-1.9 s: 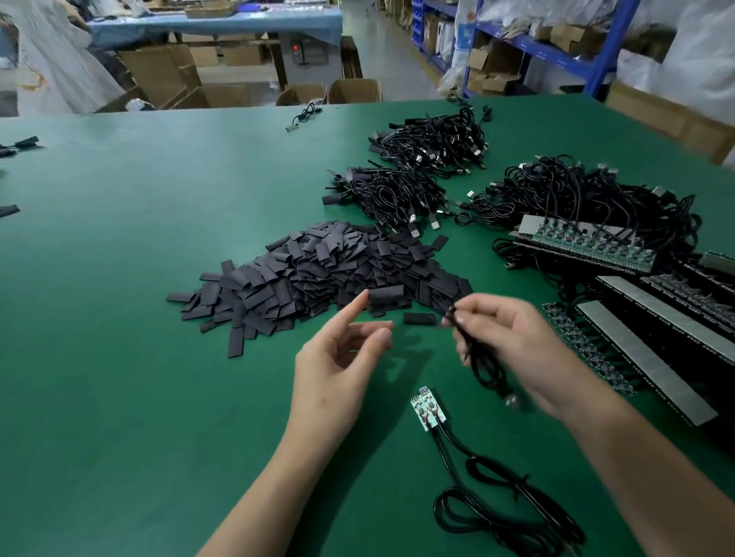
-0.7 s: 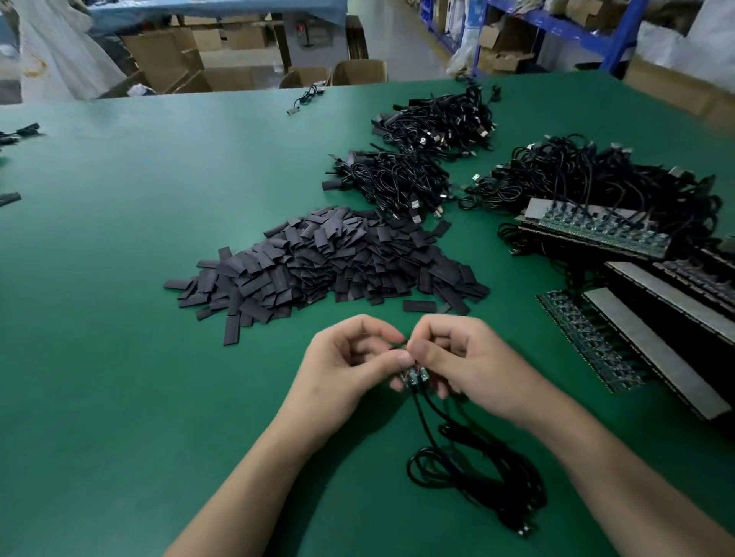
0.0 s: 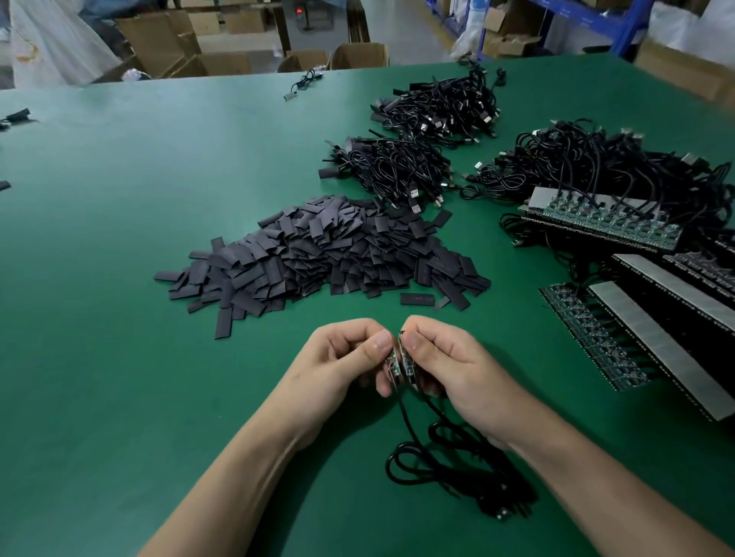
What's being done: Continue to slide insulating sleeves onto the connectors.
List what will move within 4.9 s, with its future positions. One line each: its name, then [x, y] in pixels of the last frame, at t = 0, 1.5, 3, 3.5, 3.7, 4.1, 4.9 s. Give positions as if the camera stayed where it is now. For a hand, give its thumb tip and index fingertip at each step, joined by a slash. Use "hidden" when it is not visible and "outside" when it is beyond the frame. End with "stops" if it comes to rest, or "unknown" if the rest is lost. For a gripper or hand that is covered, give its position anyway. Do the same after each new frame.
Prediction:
black USB cable with small circuit board: [473, 448] [509, 350] [501, 368] [533, 327] [500, 329] [471, 341] [476, 328]
black USB cable with small circuit board: [427, 466] [474, 428] stops
flat black insulating sleeve: hidden hidden hidden [377, 294] [389, 327] [402, 340] [393, 333]
left hand: [394, 336]/[394, 368] [373, 251]/[368, 251] [402, 237]/[398, 235] [375, 301]/[360, 307] [395, 337]/[379, 337] [406, 346]/[391, 346] [392, 347]/[396, 312]
right hand: [400, 331]/[399, 366] [466, 296]/[476, 328] [452, 304]/[459, 338] [545, 248]/[517, 280] [455, 300]/[442, 319] [410, 347]/[411, 335] [447, 308]/[425, 326]

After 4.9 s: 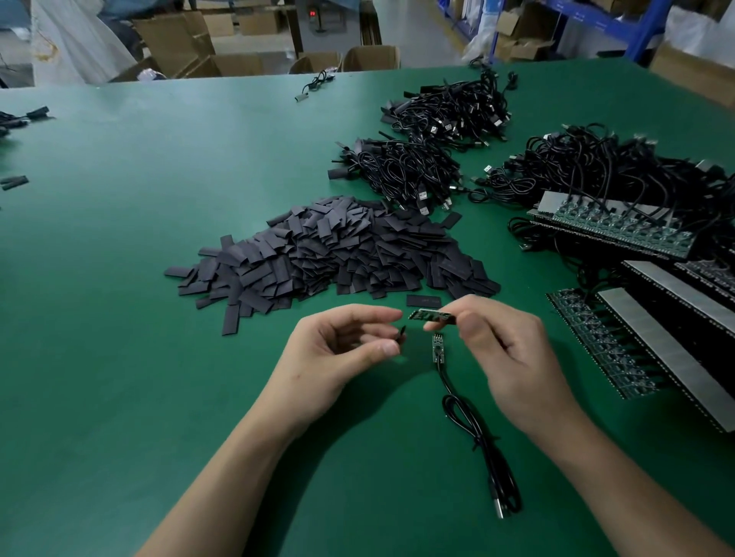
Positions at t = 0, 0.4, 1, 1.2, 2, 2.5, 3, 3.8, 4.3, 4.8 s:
black USB cable with small circuit board: [482, 331] [473, 334] [472, 335] [468, 339] [465, 346] [463, 354] [462, 347] [464, 348] [463, 350] [459, 354]
flat black insulating sleeve: [399, 334] [382, 325] [380, 333] [378, 342] [390, 353] [394, 353] [393, 318] [399, 319] [400, 319] [388, 312]
left hand: [397, 348]/[402, 313] [384, 333]/[388, 309] [388, 343]/[392, 325] [388, 351]/[393, 332] [406, 354]/[409, 338] [406, 352]/[408, 333] [388, 324]/[377, 303] [383, 323]/[382, 306] [389, 322]/[388, 301] [381, 318]/[372, 303]
right hand: [453, 311]/[430, 328] [432, 325]/[434, 341] [433, 328]/[437, 341] [429, 334]/[434, 345] [414, 354]/[421, 360] [410, 355]/[420, 364] [421, 334]/[413, 341] [416, 341]/[425, 347] [414, 341]/[424, 350] [404, 353]/[415, 337]

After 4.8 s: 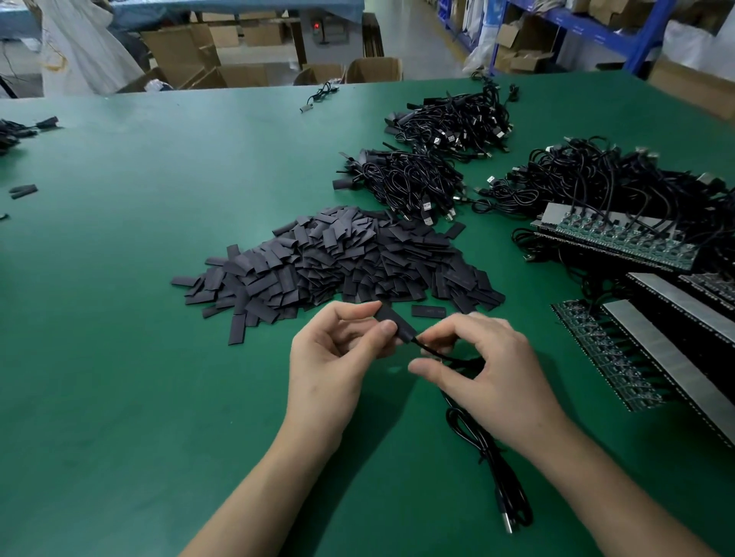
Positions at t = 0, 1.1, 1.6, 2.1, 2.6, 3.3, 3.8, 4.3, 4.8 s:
black USB cable with small circuit board: [485, 444] [477, 444] [493, 461] [510, 414] [502, 416] [498, 421] [500, 429] [498, 423] [490, 421]
flat black insulating sleeve: [428, 311] [428, 311] [428, 311] [425, 305] [407, 331] [401, 335] [407, 344] [405, 351] [406, 352]
left hand: [388, 329]/[379, 314] [456, 411]/[447, 367] [398, 343]/[409, 323] [437, 305]/[438, 297] [405, 338]/[409, 325] [398, 340]/[398, 325] [406, 345]/[408, 333] [404, 352]/[408, 341] [406, 355]/[410, 344]
right hand: [411, 364]/[422, 348] [418, 224]/[431, 239] [406, 360]/[422, 353] [477, 308]/[479, 318] [450, 323]/[446, 335] [440, 333]/[437, 345] [427, 342]/[429, 350] [437, 353]/[431, 340] [437, 354]/[441, 345]

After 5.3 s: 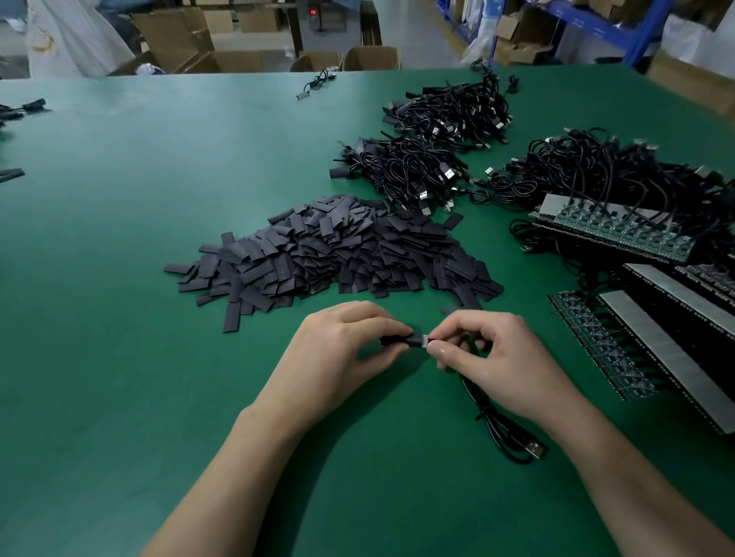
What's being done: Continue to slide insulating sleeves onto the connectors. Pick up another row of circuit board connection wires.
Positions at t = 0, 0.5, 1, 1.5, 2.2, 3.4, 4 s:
black USB cable with small circuit board: [486, 408] [483, 404] [475, 398] [470, 396] [436, 330] hidden hidden
flat black insulating sleeve: [403, 339] [405, 332] [416, 316] [416, 310] [356, 277] hidden hidden
left hand: [402, 342]/[405, 332] [403, 336]/[405, 317] [398, 316]/[400, 296] [397, 308]/[402, 297] [336, 275]/[344, 255] [474, 290]/[481, 278] [613, 222]/[574, 230]
right hand: [429, 347]/[432, 353] [427, 340]/[429, 343] [422, 334]/[425, 331] [422, 330]/[424, 329] [410, 345]/[420, 349] [496, 323]/[500, 316] [529, 335]/[498, 330]

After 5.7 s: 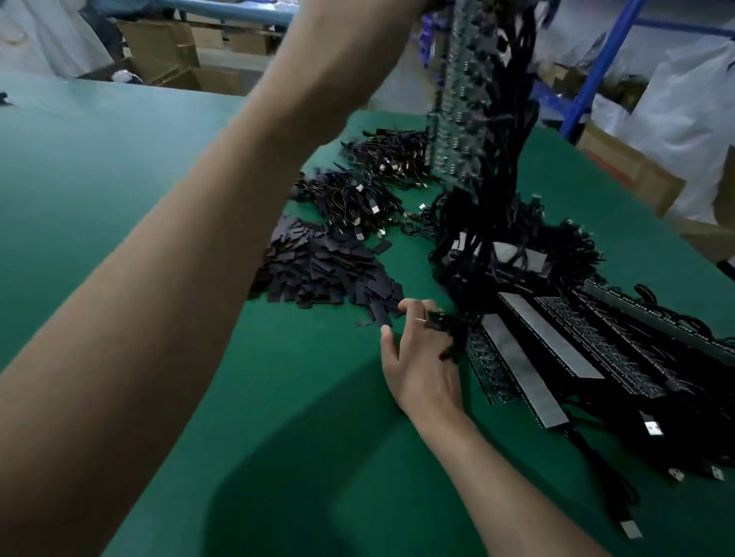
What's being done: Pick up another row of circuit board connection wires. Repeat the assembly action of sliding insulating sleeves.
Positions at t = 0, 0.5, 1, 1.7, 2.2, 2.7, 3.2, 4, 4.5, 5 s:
green circuit board row with black cables: hidden hidden [252, 359] [288, 322] [327, 337] [304, 344] [293, 343] [305, 357] stops
black USB cable with small circuit board: hidden hidden hidden hidden hidden hidden hidden [289, 335] [366, 333] [361, 331]

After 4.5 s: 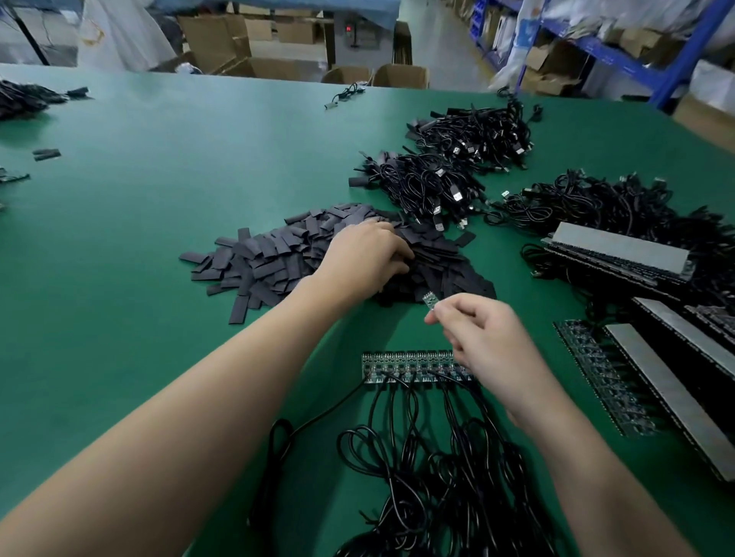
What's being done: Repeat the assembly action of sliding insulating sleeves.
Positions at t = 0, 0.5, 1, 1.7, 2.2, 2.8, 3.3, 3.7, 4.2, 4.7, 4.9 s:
black USB cable with small circuit board: [473, 342] [469, 340] [454, 357] [448, 369] [458, 365] [456, 367] [454, 370] [456, 363] [449, 365] [443, 364] [447, 355]
flat black insulating sleeve: hidden [384, 315] [378, 338] [377, 352] [378, 340] [385, 345] [384, 350] [383, 318] [389, 323] [378, 315] [355, 300]
left hand: [411, 257]/[417, 243] [390, 321]/[393, 305] [386, 343]/[386, 329] [386, 354]/[388, 340] [384, 343]/[386, 323] [383, 350]/[386, 326] [388, 352]/[390, 332] [364, 324]/[359, 298] [368, 327]/[370, 309] [363, 311]/[360, 307] [337, 295]/[337, 292]
right hand: [436, 304]/[423, 320] [436, 322]/[435, 350] [419, 340]/[433, 372] [411, 351]/[424, 380] [413, 352]/[418, 365] [408, 353]/[406, 370] [404, 361]/[404, 378] [412, 344]/[402, 367] [406, 345]/[401, 365] [400, 357]/[393, 347] [413, 359]/[414, 352]

